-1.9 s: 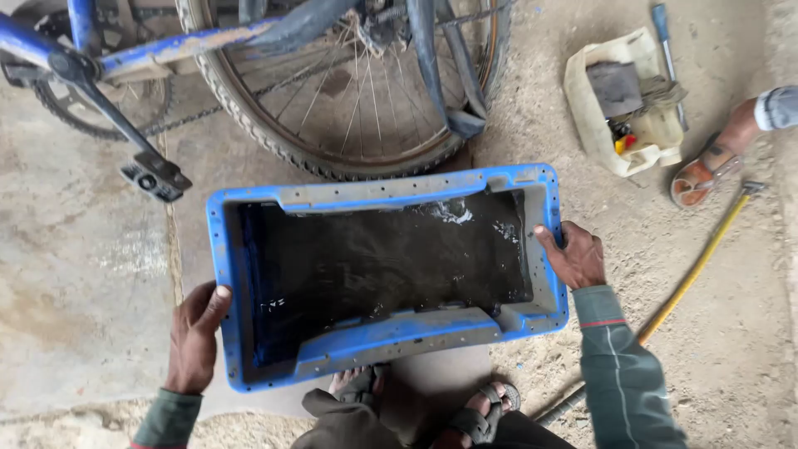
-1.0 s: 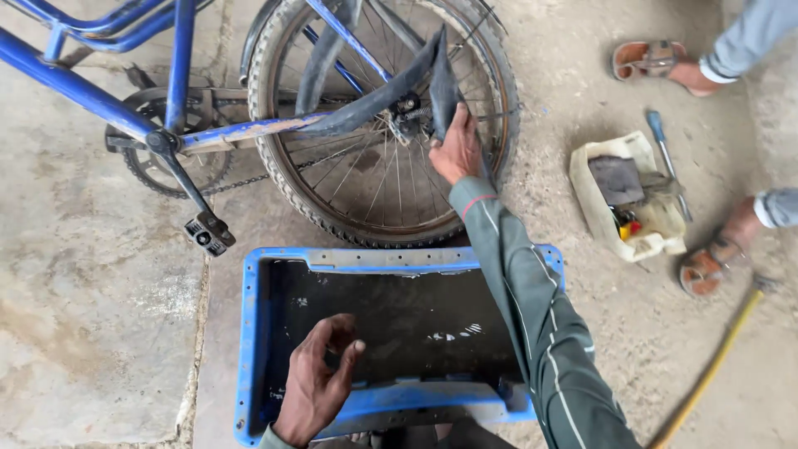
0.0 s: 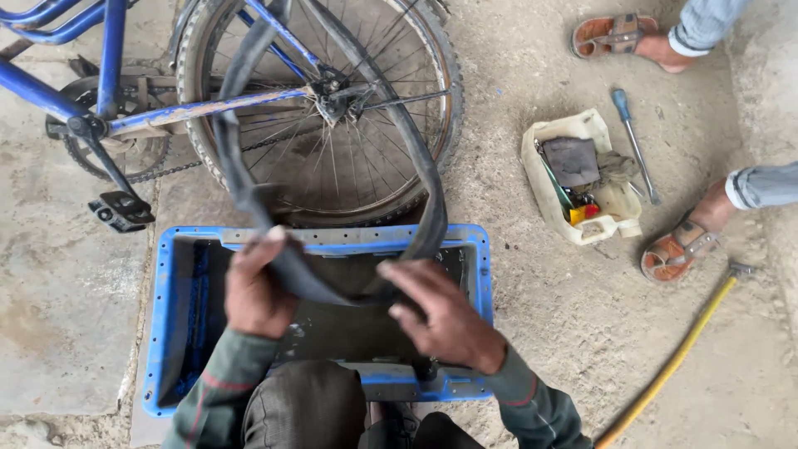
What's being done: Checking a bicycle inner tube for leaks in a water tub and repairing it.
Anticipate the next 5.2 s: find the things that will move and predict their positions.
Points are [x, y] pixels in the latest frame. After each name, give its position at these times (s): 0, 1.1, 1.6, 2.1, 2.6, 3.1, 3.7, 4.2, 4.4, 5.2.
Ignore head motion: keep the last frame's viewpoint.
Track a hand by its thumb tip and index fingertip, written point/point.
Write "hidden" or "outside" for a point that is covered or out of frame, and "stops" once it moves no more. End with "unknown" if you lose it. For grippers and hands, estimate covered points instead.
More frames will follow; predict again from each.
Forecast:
black rubber inner tube: [349, 294] [341, 265] [321, 265] [313, 278] [326, 267] [333, 263] [331, 268] [335, 266] [334, 267] [325, 263]
yellow air hose with metal nozzle: [673, 359] [651, 376] [640, 384] [307, 187] [398, 160] [390, 369] [341, 315] [331, 315] [328, 316] [363, 343]
left hand: [271, 243]/[279, 233] [214, 237]/[246, 240] [147, 251]/[167, 249] [171, 254]/[177, 251] [218, 253]/[241, 255] [246, 251]/[254, 250] [255, 251]/[257, 252] [265, 248]/[269, 245] [263, 248]/[264, 247] [273, 237]/[279, 244]
right hand: [395, 314]/[380, 276] [691, 357]/[706, 363] [756, 336]/[757, 340] [325, 192]/[341, 191] [403, 177]/[408, 166] [290, 323]/[265, 301] [280, 222]/[290, 244] [276, 219]/[287, 240] [273, 219]/[285, 241] [276, 220]/[295, 226]

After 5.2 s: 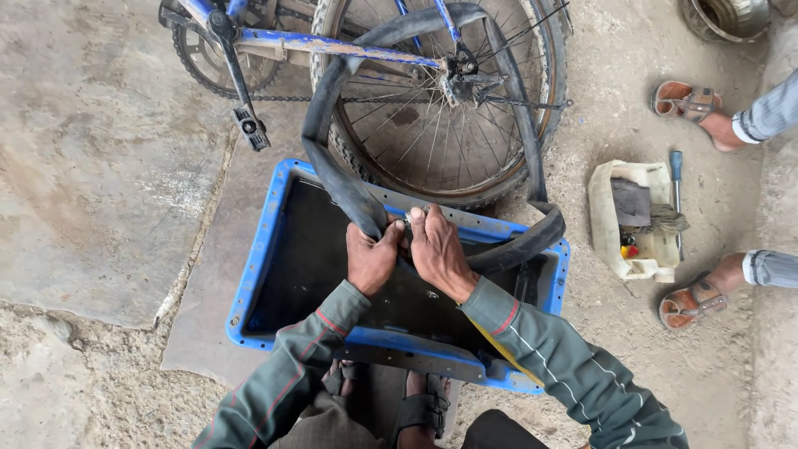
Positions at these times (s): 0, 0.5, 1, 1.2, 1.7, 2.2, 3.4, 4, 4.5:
black rubber inner tube: [405, 259] [412, 269] [413, 275] [411, 279] [409, 286] [408, 289] [396, 280] [424, 288] [426, 294]
yellow air hose with metal nozzle: [501, 349] [495, 338] [578, 437] [576, 438] [576, 436] [571, 438] outside [635, 334] [614, 306]
left hand: [401, 223]/[404, 231] [399, 224]/[401, 232] [399, 228]/[401, 236] [397, 230]/[400, 238] [391, 238]/[394, 241] [390, 243]/[392, 244] [351, 241]/[353, 235] [347, 211]/[335, 205] [344, 231]/[314, 205]
right hand: [414, 208]/[417, 218] [410, 207]/[416, 224] [406, 213]/[415, 228] [405, 216]/[412, 232] [401, 221]/[409, 239] [398, 227]/[408, 240] [603, 224]/[605, 222] [574, 250]/[570, 259] [523, 241]/[539, 239]

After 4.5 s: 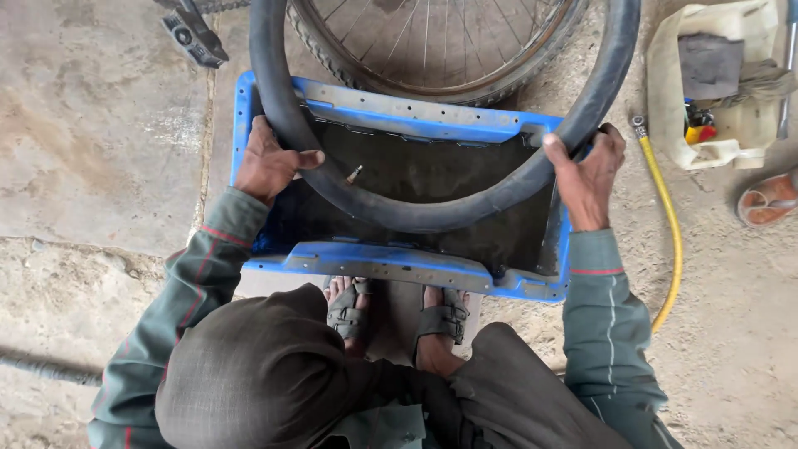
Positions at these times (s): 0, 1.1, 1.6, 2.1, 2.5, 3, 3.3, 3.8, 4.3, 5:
black rubber inner tube: [424, 217] [411, 225] [408, 237] [423, 210] [476, 192] [484, 186] [484, 186] [491, 184] stops
left hand: [322, 154]/[286, 128] [313, 177]/[283, 150] [302, 166]/[276, 138] [322, 148]/[275, 127] [324, 143]/[278, 123] [326, 147]/[277, 127] stops
right hand: [551, 142]/[576, 136] [621, 37]/[654, 13] [535, 162]/[577, 130] [503, 181]/[574, 146] [498, 175]/[576, 146] [498, 171]/[570, 149] stops

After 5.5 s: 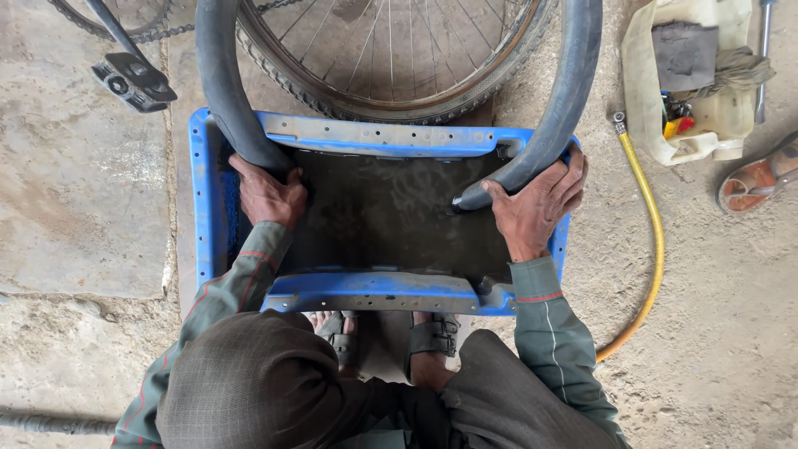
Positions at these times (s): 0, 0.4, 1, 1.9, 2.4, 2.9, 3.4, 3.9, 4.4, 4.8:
black rubber inner tube: [474, 197] [474, 197] [399, 239] [383, 292] [343, 313] [351, 323] [380, 295] [398, 270] [413, 244] [462, 226]
spoked bicycle rear wheel: [397, 35] [397, 35] [397, 35] outside outside [393, 76] stops
left hand: [298, 171]/[248, 160] [298, 170]/[247, 157] [292, 176]/[239, 160] [238, 22]/outside [187, 92]/[180, 43] [191, 175]/[186, 118] [242, 240]/[213, 125] [267, 229]/[228, 119] [291, 206]/[257, 117] [288, 202]/[252, 118]
right hand: [478, 180]/[553, 158] [481, 182]/[552, 158] [486, 193]/[548, 148] [247, 92]/[238, 32] [343, 147]/[313, 105] [520, 117]/[536, 63] [514, 214]/[566, 162] [524, 205]/[581, 157] [514, 197]/[589, 158] [512, 196]/[587, 160]

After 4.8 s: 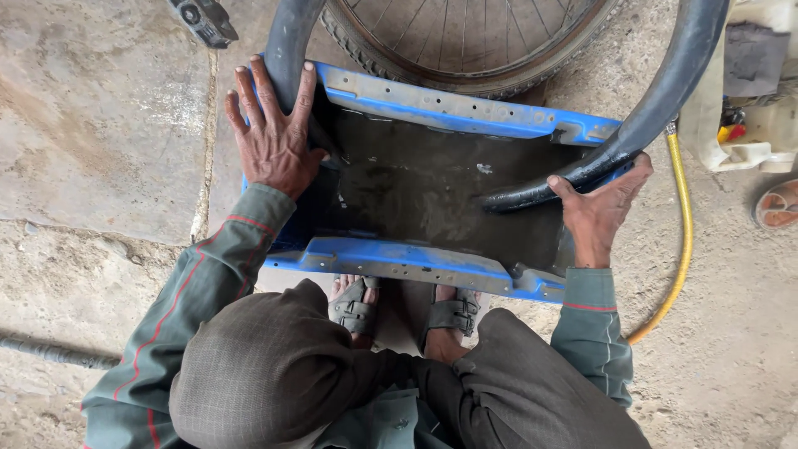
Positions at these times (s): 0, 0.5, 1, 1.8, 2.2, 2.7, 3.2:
black rubber inner tube: [499, 201] [511, 194] [516, 193] [516, 193] [519, 193] [515, 192] [512, 190]

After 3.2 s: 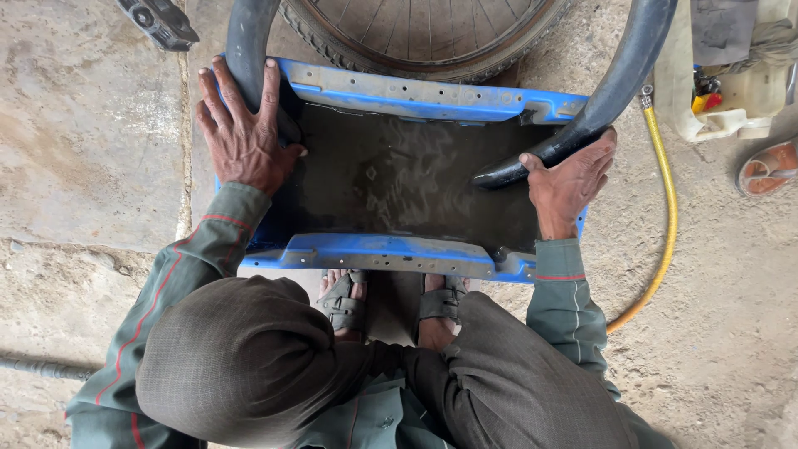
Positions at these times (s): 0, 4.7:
black rubber inner tube: [494, 176] [493, 229]
left hand: [304, 154]/[268, 60] outside
right hand: [524, 157]/[611, 130] [559, 127]/[602, 70]

